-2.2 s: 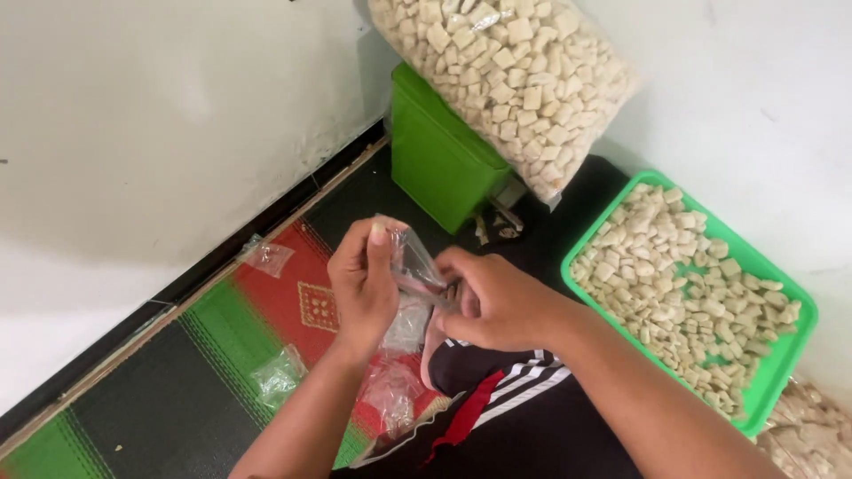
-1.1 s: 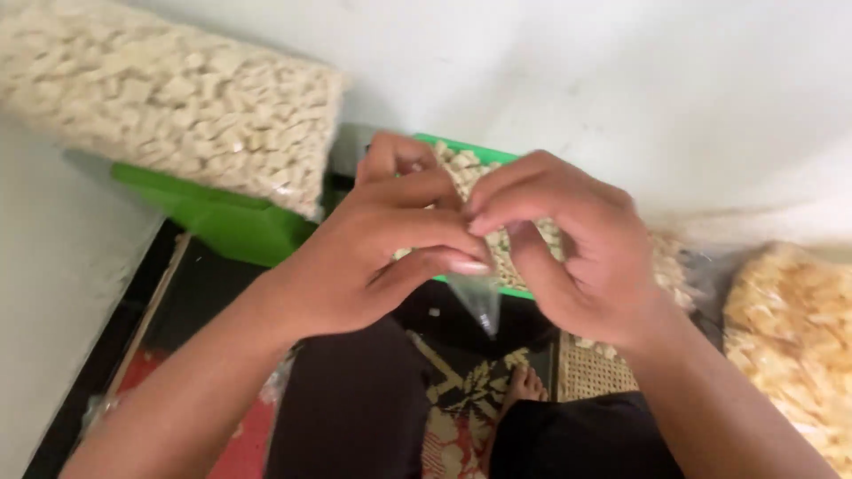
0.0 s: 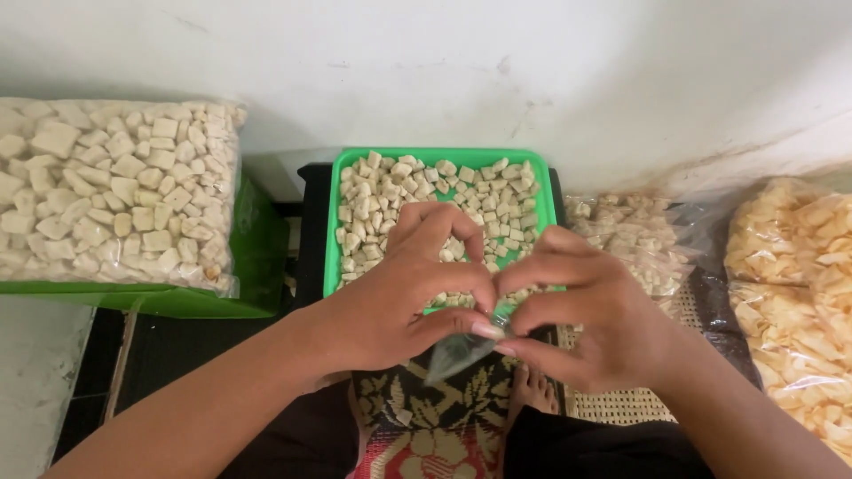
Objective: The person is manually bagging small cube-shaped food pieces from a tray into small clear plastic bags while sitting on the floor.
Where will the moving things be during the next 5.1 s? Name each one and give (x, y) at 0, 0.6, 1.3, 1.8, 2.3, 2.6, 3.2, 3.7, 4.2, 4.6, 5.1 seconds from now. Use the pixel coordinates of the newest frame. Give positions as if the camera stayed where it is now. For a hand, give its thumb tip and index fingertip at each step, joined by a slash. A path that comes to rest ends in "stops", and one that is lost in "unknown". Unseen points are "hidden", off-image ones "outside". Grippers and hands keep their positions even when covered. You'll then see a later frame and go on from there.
small clear zip bag with red seal: (463, 349) (451, 321) (424, 248) (365, 193) (370, 197) (419, 228) (405, 217) (399, 229) (416, 222) (436, 240) (452, 222)
beige food cube: hidden hidden hidden hidden (468, 226) (468, 196) (402, 213) (395, 221) hidden hidden hidden
beige food cube: hidden hidden hidden hidden hidden hidden hidden hidden (467, 188) (439, 232) hidden
left hand: (493, 326)/(471, 326) (484, 375)/(488, 275) (459, 272)/(453, 231) (413, 195)/(378, 148) (423, 215)/(390, 156) (465, 270)/(438, 187) (450, 245)/(423, 155) (455, 246)/(400, 214) (450, 253)/(416, 147) (465, 259)/(440, 153) (445, 227)/(433, 178)
right hand: (495, 349)/(520, 348) (476, 336)/(463, 325) (516, 202)/(479, 205) (468, 245)/(451, 217) (472, 229)/(460, 217) (466, 202)/(489, 186) (449, 217)/(438, 202) (452, 257)/(444, 237) (457, 197)/(472, 174) (440, 230)/(428, 222) (465, 217)/(455, 210)

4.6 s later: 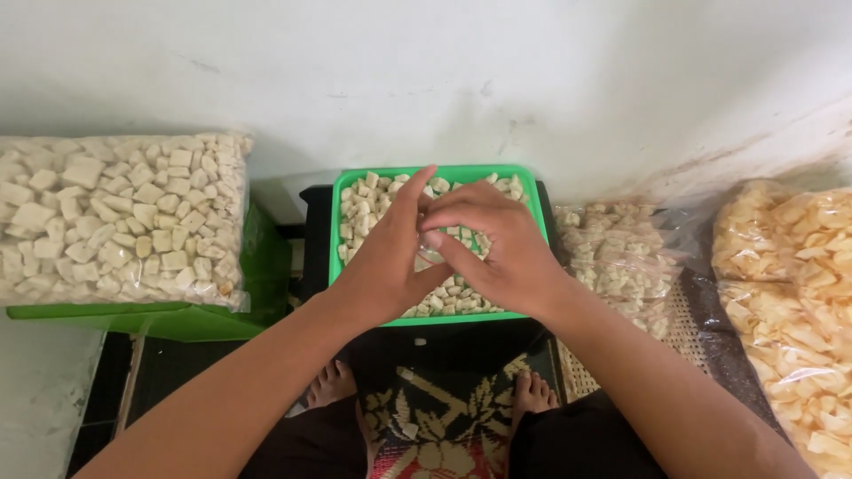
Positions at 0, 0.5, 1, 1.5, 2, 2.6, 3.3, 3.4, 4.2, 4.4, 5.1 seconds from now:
small clear zip bag with red seal: (430, 247) (444, 232) (445, 233) (449, 241) (443, 252) (449, 241) (447, 225) (435, 251) (406, 218) (408, 222) (434, 260)
left hand: (457, 264)/(431, 171) (438, 235)/(426, 194) (445, 270)/(445, 247) (439, 252)/(444, 247) (431, 239)/(441, 243) (427, 242)/(434, 237) (453, 249)/(427, 189) (465, 291)/(442, 205) (430, 230)/(421, 207) (432, 235)/(425, 214) (451, 271)/(441, 277)
right hand: (432, 238)/(422, 231) (456, 227)/(447, 221) (451, 241)/(450, 233) (466, 246)/(468, 237) (449, 258)/(446, 261) (467, 239)/(463, 238) (460, 228)/(451, 240) (444, 240)/(428, 250) (459, 267)/(452, 267) (465, 262)/(459, 263) (453, 250)/(449, 244)

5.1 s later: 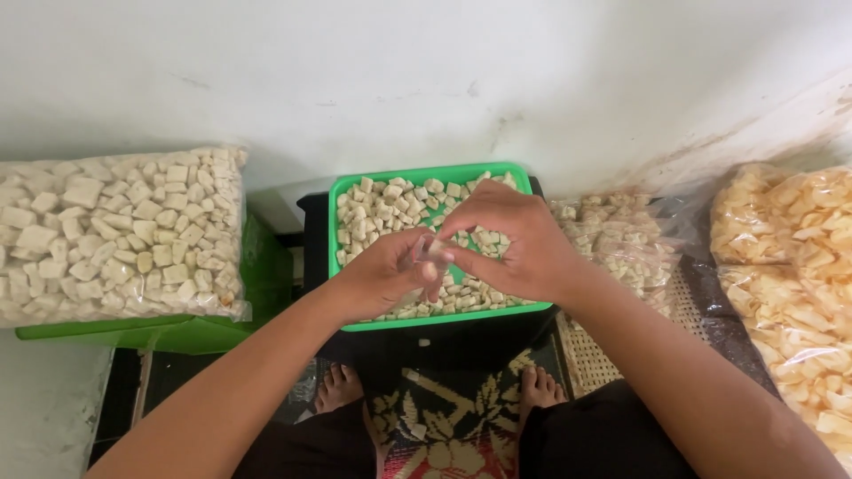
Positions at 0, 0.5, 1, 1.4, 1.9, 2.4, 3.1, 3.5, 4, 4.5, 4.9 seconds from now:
small clear zip bag with red seal: (426, 258) (427, 274) (417, 280) (418, 275) (421, 275) (422, 272) (399, 238) (381, 230) (356, 225) (359, 229) (410, 243)
beige food cube: hidden hidden hidden hidden hidden hidden hidden hidden hidden (403, 246) (417, 202)
left hand: (442, 268)/(435, 275) (429, 244)/(440, 275) (439, 226)/(443, 258) (404, 214)/(447, 283) (427, 219)/(444, 254) (400, 215)/(446, 257) (378, 200)/(420, 211) (329, 181)/(409, 187) (300, 183)/(375, 176) (309, 186)/(382, 182) (379, 197)/(435, 220)
right hand: (444, 247)/(439, 241) (425, 286)/(448, 274) (426, 282)/(441, 274) (432, 276)/(436, 272) (432, 278)/(430, 276) (431, 269)/(433, 273) (502, 236)/(493, 221) (493, 248)/(477, 216) (439, 244)/(417, 232) (410, 246)/(403, 241) (429, 197)/(422, 169)

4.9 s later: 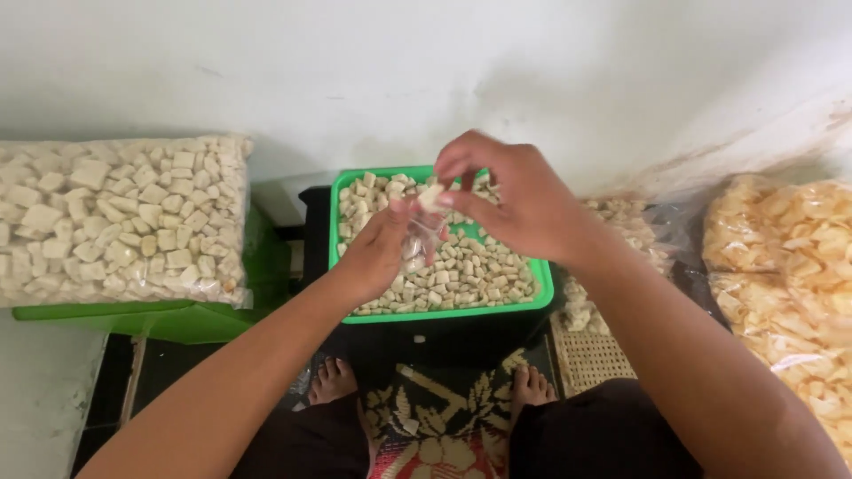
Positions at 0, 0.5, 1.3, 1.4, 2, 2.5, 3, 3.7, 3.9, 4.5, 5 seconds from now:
small clear zip bag with red seal: (421, 239) (449, 249) (442, 258) (445, 259) (447, 262) (439, 259) (418, 240) (405, 229) (409, 231) (433, 251) (428, 258)
beige food cube: (433, 198) (454, 232) (440, 270) (444, 271) (446, 271) (435, 276) (414, 255) (404, 244) (406, 247) (424, 268) (421, 271)
beige food cube: hidden hidden hidden hidden hidden hidden hidden hidden (472, 217) (450, 217) (446, 238)
left hand: (394, 192)/(445, 218) (438, 194)/(476, 232) (461, 230)/(473, 216) (460, 225)/(475, 218) (452, 217)/(478, 246) (434, 199)/(454, 274) (384, 188)/(446, 230) (366, 176)/(430, 222) (374, 180)/(432, 223) (431, 210)/(458, 244) (413, 205)/(444, 252)
right hand: (445, 194)/(439, 166) (464, 225)/(458, 219) (444, 256)/(448, 260) (446, 252)/(449, 259) (451, 245)/(440, 190) (473, 254)/(430, 175) (490, 219)/(470, 199) (478, 262)/(467, 258) (473, 224)/(466, 215) (454, 218)/(455, 208) (454, 238)/(454, 231)

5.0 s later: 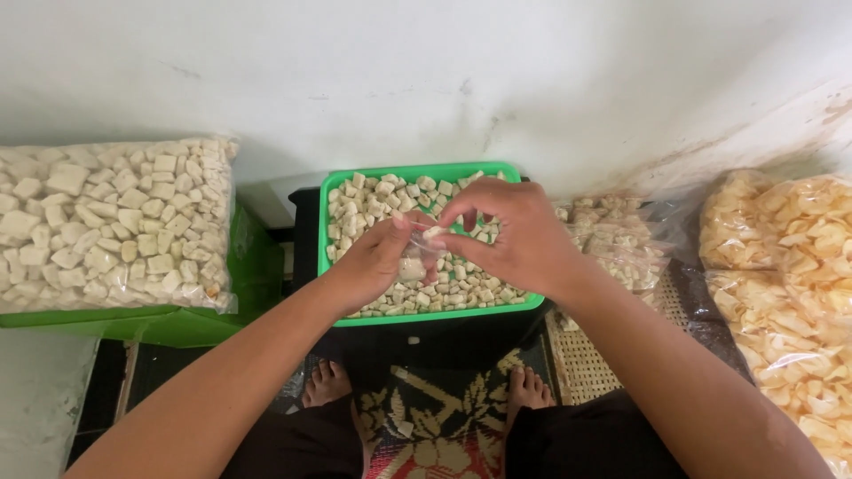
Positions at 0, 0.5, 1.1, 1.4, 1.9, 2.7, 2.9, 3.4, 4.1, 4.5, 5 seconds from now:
small clear zip bag with red seal: (418, 255) (420, 258) (424, 255) (422, 252) (425, 242) (429, 239) (425, 257) (407, 240) (396, 236) (402, 238) (412, 245)
beige food cube: (434, 236) (432, 241) (438, 254) (435, 247) hidden hidden hidden hidden hidden hidden hidden
beige food cube: hidden hidden hidden hidden hidden hidden hidden hidden hidden (454, 208) (422, 237)
left hand: (401, 202)/(435, 249) (414, 203)/(455, 238) (415, 205)/(453, 252) (430, 203)/(460, 245) (451, 256)/(459, 250) (441, 228)/(458, 251) (427, 221)/(456, 257) (432, 241)/(436, 236) (422, 240)/(421, 236) (435, 256)/(415, 240) (446, 268)/(414, 242)
right hand: (443, 235)/(442, 228) (439, 246)/(425, 244) (446, 238)/(434, 238) (436, 245)/(429, 234) (442, 240)/(432, 236) (444, 234)/(445, 235) (441, 244)/(434, 254) (490, 204)/(466, 188) (488, 245)/(480, 236) (457, 212)/(458, 191) (431, 240)/(436, 234)

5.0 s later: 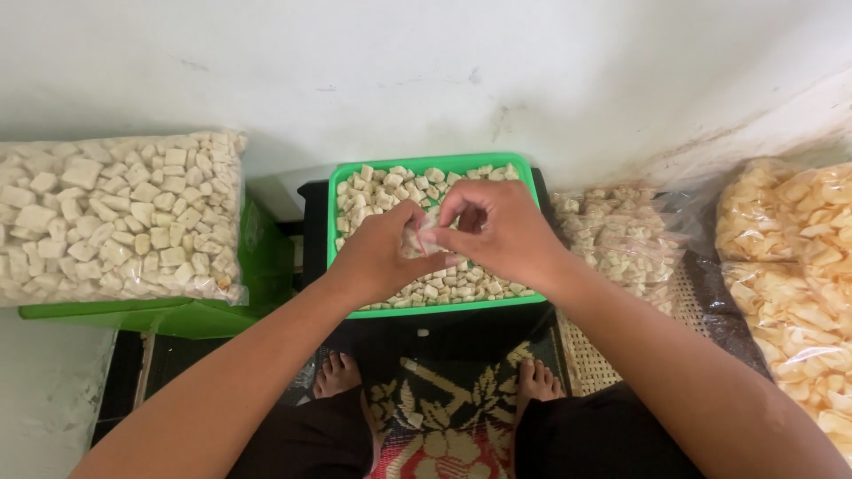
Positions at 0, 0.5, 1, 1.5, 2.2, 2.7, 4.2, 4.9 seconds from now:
small clear zip bag with red seal: (419, 239) (427, 249) (429, 249) (425, 218) (429, 239) (417, 218) (428, 235) (427, 246)
beige food cube: (429, 232) (429, 249) hidden hidden hidden hidden hidden hidden
beige food cube: hidden hidden hidden hidden hidden hidden (450, 212) (442, 232)
left hand: (453, 263)/(421, 237) (460, 276)/(431, 243) (461, 285)/(430, 239) (456, 235)/(431, 194) (443, 227)/(446, 222) (423, 212)/(432, 211) (426, 209)/(440, 247) (428, 213)/(441, 238)
right hand: (438, 235)/(443, 229) (440, 240)/(426, 241) (429, 236)/(431, 235) (439, 217)/(430, 213) (443, 217)/(430, 222) (495, 217)/(488, 208) (457, 216)/(455, 202) (450, 233)/(451, 231)

